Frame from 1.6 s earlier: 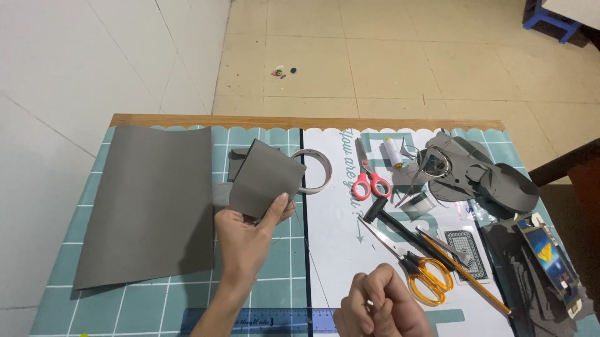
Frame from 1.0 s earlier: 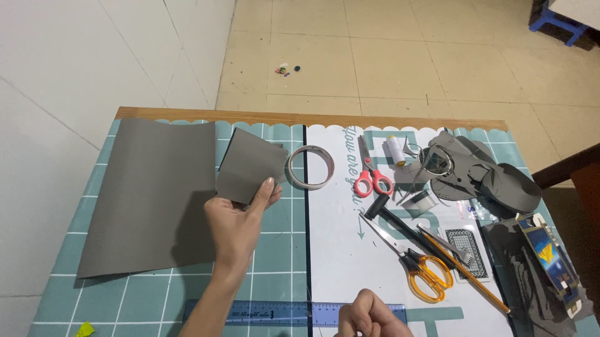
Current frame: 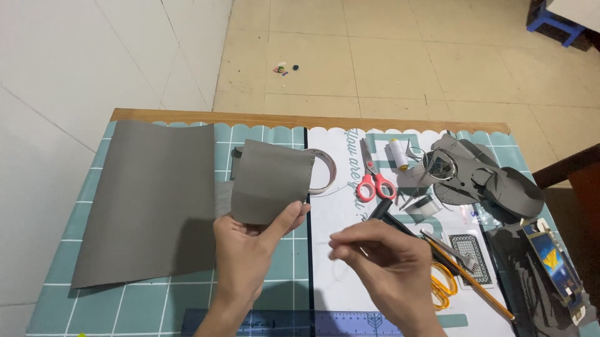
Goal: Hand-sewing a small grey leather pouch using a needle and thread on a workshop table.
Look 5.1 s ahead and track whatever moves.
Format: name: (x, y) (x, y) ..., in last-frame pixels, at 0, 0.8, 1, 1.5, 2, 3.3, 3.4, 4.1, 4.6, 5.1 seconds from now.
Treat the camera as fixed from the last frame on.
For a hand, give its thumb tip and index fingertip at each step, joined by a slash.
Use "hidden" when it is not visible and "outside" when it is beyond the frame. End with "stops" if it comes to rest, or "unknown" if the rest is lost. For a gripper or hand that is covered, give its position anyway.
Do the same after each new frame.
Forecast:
grey leather pouch with open rounded flap: (271, 183) (274, 185) (279, 186) (286, 189) (286, 189) (305, 205) (308, 208) (309, 273) (310, 319) (327, 319)
sewing needle with thread: (325, 243) (321, 217) (325, 212) (325, 212) (324, 212) (336, 225) (337, 226) (358, 238) (466, 203) (527, 195)
left hand: (298, 204)/(297, 199) (305, 212)/(304, 203) (304, 210)/(307, 208) (309, 214)/(313, 207) (310, 215)/(311, 206) (322, 233)/(326, 224) (323, 234)/(327, 224) (299, 222)/(299, 203) (289, 306)/(314, 288) (320, 330)/(299, 296)
right hand: (339, 249)/(337, 240) (332, 219)/(329, 216) (336, 217)/(335, 215) (330, 218)/(330, 213) (331, 220)/(330, 213) (363, 222)/(346, 226) (358, 227)/(345, 228) (362, 233)/(362, 239) (462, 222)/(466, 223) (529, 209)/(528, 209)

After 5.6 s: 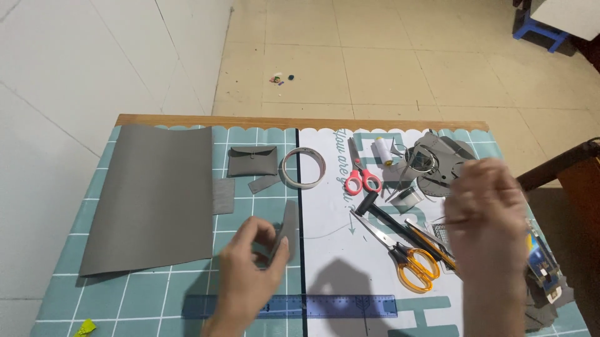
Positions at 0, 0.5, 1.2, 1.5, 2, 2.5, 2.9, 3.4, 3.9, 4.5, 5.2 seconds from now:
grey leather pouch with open rounded flap: (285, 239) (337, 282) (337, 282) (338, 283) (298, 237) (288, 224) (306, 220) (297, 224) (290, 228) (290, 238) (306, 252)
sewing needle with thread: (473, 170) (438, 151) (430, 151) (456, 154) (546, 155) (379, 213) (322, 243) stops
left hand: (287, 245)/(275, 245) (335, 234)/(337, 222) (373, 254)/(372, 247) (354, 287)/(357, 231) (314, 249)/(304, 241) (295, 235)/(287, 226) (282, 237)/(305, 239) (299, 276)/(309, 241) (298, 275)/(310, 246) (309, 273)/(312, 248) (304, 243)/(315, 241)
right hand: (483, 171)/(483, 173) (444, 155)/(445, 157) (435, 163)/(435, 164) (459, 167)/(463, 167) (521, 159)/(527, 166) (407, 199)/(401, 203) (350, 224)/(330, 237) (352, 224)/(324, 243) (341, 227)/(325, 239) (337, 230)/(322, 238) (345, 220)/(322, 238)

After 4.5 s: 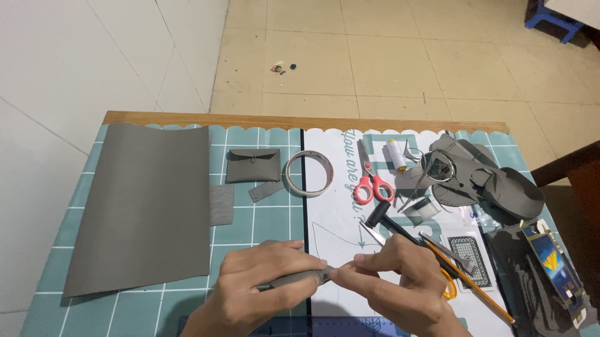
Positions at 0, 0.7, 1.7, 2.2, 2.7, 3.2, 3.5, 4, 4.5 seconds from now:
grey leather pouch with open rounded flap: (298, 277) (315, 284) (314, 296) (312, 293) (315, 289) (319, 282) (309, 255) (292, 247) (299, 245)
sewing needle with thread: (328, 273) (328, 271) (327, 259) (325, 254) (323, 249) (326, 246) (329, 222) (317, 225) (326, 228)
left hand: (322, 326)/(323, 285) (312, 271)/(325, 270) (321, 260)/(327, 261) (320, 257)/(323, 261) (320, 254)/(324, 254) (322, 251)/(324, 254) (307, 236)/(315, 230) (307, 234)/(304, 228) (313, 238)/(308, 231)
right hand: (350, 256)/(334, 267) (360, 244)/(334, 265) (337, 244)/(328, 249) (328, 246)/(328, 246) (337, 244)/(326, 251) (339, 235)/(331, 249) (336, 230)/(331, 226) (322, 233)/(317, 228) (335, 227)/(329, 230)

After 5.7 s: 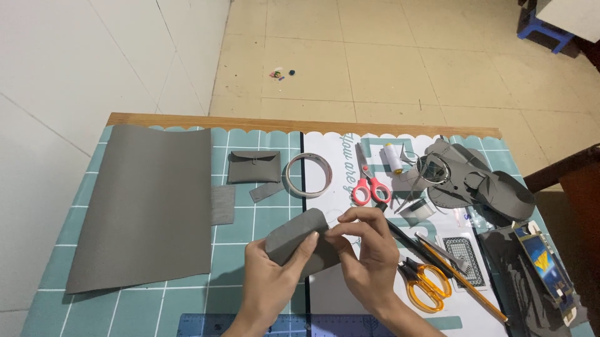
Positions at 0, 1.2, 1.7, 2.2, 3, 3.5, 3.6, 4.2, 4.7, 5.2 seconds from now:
grey leather pouch with open rounded flap: (301, 243) (302, 254) (283, 233) (267, 223) (241, 208) (251, 214) (258, 220) (272, 239) (277, 244) (279, 238)
sewing needle with thread: (326, 233) (328, 234) (382, 238) (391, 324) (388, 319) (386, 316) (385, 316) (314, 232) (311, 236) (314, 232)
left hand: (313, 234)/(313, 239) (322, 238)/(322, 240) (300, 224)/(292, 219) (285, 213)/(278, 206) (258, 195)/(253, 194) (268, 202)/(264, 199) (279, 208)/(272, 209) (295, 229)/(281, 227) (300, 232)/(287, 228) (300, 232)/(267, 229)
right hand: (334, 235)/(330, 229) (339, 234)/(334, 246) (386, 234)/(390, 239) (391, 322)/(399, 324) unknown

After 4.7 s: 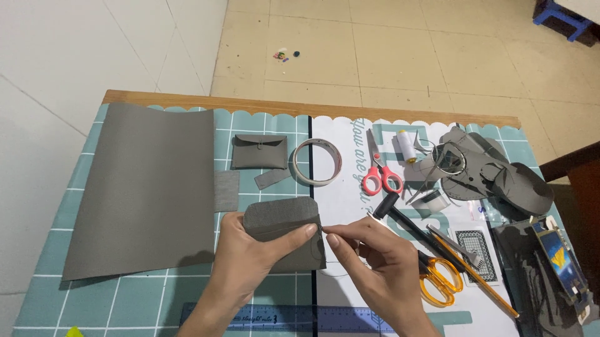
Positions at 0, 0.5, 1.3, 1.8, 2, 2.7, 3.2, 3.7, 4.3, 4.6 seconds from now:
grey leather pouch with open rounded flap: (285, 235) (287, 229) (292, 226) (292, 230) (292, 232) (293, 234) (295, 237) (295, 242) (297, 241) (303, 243)
sewing needle with thread: (322, 228) (325, 223) (326, 219) (326, 223) (326, 223) (327, 223) (329, 225) (330, 229) (330, 227) (336, 230)
left hand: (310, 224)/(295, 219) (311, 223)/(274, 219) (314, 222)/(308, 212) (315, 221)/(308, 215) (315, 222)/(311, 216) (317, 222)/(312, 215) (318, 228)/(318, 219) (318, 231)/(317, 226) (323, 227)/(317, 225) (325, 240)/(324, 228)

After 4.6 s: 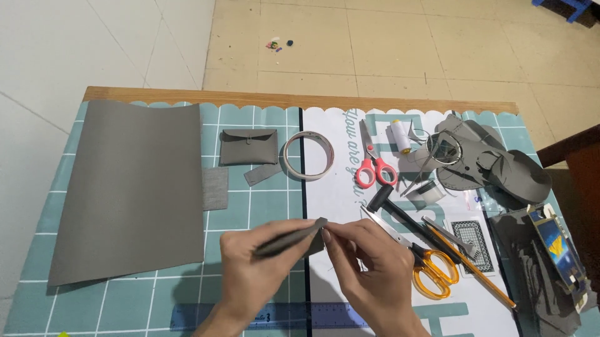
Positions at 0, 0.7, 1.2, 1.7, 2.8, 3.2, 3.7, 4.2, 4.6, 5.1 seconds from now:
grey leather pouch with open rounded flap: (291, 241) (293, 249) (296, 256) (302, 257) (295, 263) (288, 258) (287, 253) (285, 248) (287, 250) (284, 253)
sewing needle with thread: (324, 226) (331, 229) (335, 232) (334, 226) (456, 145) (457, 134) (481, 129) (493, 127) (497, 138) (349, 228)
left hand: (314, 236)/(313, 224) (317, 239)/(313, 227) (324, 250)/(320, 239) (329, 246)/(327, 232) (330, 260)/(324, 244) (318, 254)/(309, 234) (318, 254)/(301, 233) (318, 250)/(307, 231) (315, 252)/(300, 230) (310, 247)/(285, 221)
right hand: (325, 236)/(321, 227) (357, 209)/(331, 205) (330, 237)/(329, 252) (331, 222)/(328, 232) (443, 157)/(453, 165) (472, 130)/(470, 140) (489, 126)/(488, 133) (500, 125)/(503, 134) (502, 130)/(501, 143) (360, 232)/(354, 223)

